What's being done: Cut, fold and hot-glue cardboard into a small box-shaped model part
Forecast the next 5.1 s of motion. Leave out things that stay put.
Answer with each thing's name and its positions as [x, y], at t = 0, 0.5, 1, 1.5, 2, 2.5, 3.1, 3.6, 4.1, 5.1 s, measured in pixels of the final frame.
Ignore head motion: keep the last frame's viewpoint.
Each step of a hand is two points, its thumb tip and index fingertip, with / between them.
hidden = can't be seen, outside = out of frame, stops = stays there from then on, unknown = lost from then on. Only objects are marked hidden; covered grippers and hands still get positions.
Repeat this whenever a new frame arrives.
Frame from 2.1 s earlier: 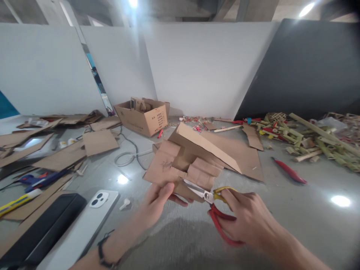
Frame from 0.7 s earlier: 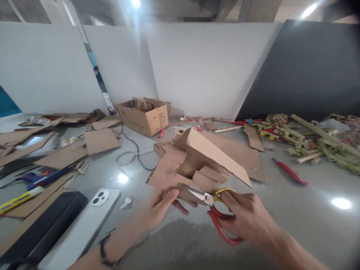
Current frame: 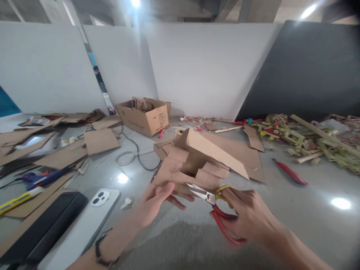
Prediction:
folded cardboard box with square cutout: [195, 165] [197, 166] [199, 170] [198, 168] [199, 170] [199, 171] [188, 162] [174, 157] [174, 166] [195, 192]
red and yellow handled scissors: [218, 205] [218, 204] [216, 206] [218, 205] [218, 205] [218, 205] [220, 198] [224, 173] [227, 173] [232, 176]
left hand: [176, 183]/[190, 181] [179, 183]/[194, 185] [183, 187]/[197, 192] [179, 185]/[194, 189] [181, 186]/[195, 188] [179, 186]/[195, 193] [172, 174]/[185, 182] [160, 169]/[156, 169] [156, 162]/[154, 165] [181, 177]/[183, 176]
right hand: [217, 206]/[220, 201] [217, 204]/[221, 203] [216, 207]/[220, 204] [217, 206]/[223, 203] [216, 205]/[226, 206] [217, 204]/[226, 203] [218, 198]/[225, 194] [220, 174]/[224, 176] [226, 175]/[229, 174] [214, 192]/[211, 173]

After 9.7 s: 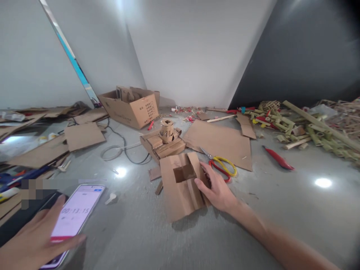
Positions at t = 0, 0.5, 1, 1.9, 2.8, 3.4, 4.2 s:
folded cardboard box with square cutout: [183, 185] [184, 181] [187, 173] [186, 184] [188, 189] [189, 187] [189, 183]
right hand: [197, 179]/[198, 164] [200, 178]/[202, 160] [204, 175]/[208, 156] [203, 181]/[204, 160] [203, 176]/[195, 171] [208, 172]/[200, 174] [209, 169]/[200, 170]

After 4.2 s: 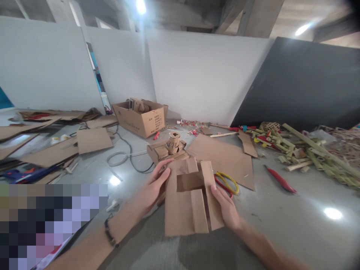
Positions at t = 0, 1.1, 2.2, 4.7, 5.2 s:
folded cardboard box with square cutout: [191, 197] [183, 220] [176, 233] [187, 212] [196, 238]
left hand: [170, 168]/[173, 162] [176, 183]/[169, 190] [172, 207]/[176, 206] unknown
right hand: [212, 184]/[202, 184] [201, 203]/[194, 195] [195, 218]/[183, 212] [203, 192]/[197, 184] [198, 203]/[198, 197]

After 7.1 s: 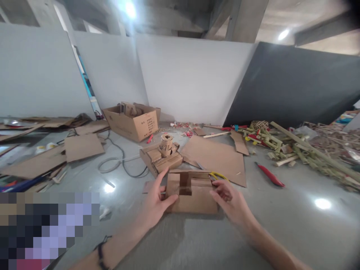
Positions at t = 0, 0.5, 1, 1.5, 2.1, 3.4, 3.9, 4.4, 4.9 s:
folded cardboard box with square cutout: [191, 192] [194, 196] [193, 200] [193, 201] [193, 198] [194, 200] [198, 222] [206, 250] [211, 259]
left hand: [180, 192]/[168, 169] [181, 198]/[184, 187] [185, 201]/[190, 195] [185, 204]/[190, 201] [184, 202]/[185, 194] [181, 197]/[182, 189] [179, 197]/[184, 193] [193, 219]/[191, 202] [198, 238]/[192, 222]
right hand: [211, 190]/[212, 187] [206, 204]/[202, 197] [206, 202]/[200, 198] [206, 206]/[202, 195] [205, 207]/[200, 195] [205, 203]/[200, 194] [215, 216]/[213, 217] [210, 204]/[218, 199] [205, 219]/[205, 214]

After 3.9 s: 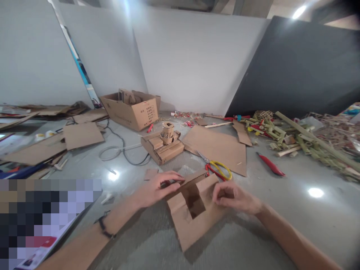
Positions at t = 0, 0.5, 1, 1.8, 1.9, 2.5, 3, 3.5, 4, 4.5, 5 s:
folded cardboard box with square cutout: [198, 207] [206, 233] [211, 240] [210, 248] [210, 250] [210, 266] outside outside outside outside [203, 229]
left hand: [180, 185]/[184, 181] [193, 205]/[192, 189] [198, 222]/[193, 207] [201, 216]/[199, 214] [200, 217]/[199, 212] [199, 212]/[199, 213] [202, 214]/[200, 211] [203, 216]/[201, 211] [202, 213]/[200, 213] [201, 213]/[199, 210] [189, 191]/[186, 191]
right hand: [215, 202]/[213, 204] [211, 191]/[219, 187] [205, 205]/[206, 200] [201, 211]/[201, 208] [201, 211]/[201, 208] [200, 209]/[198, 207] [200, 204]/[198, 200] [204, 218]/[198, 201] [203, 216]/[197, 201] [202, 215]/[198, 202] [217, 177]/[211, 178]

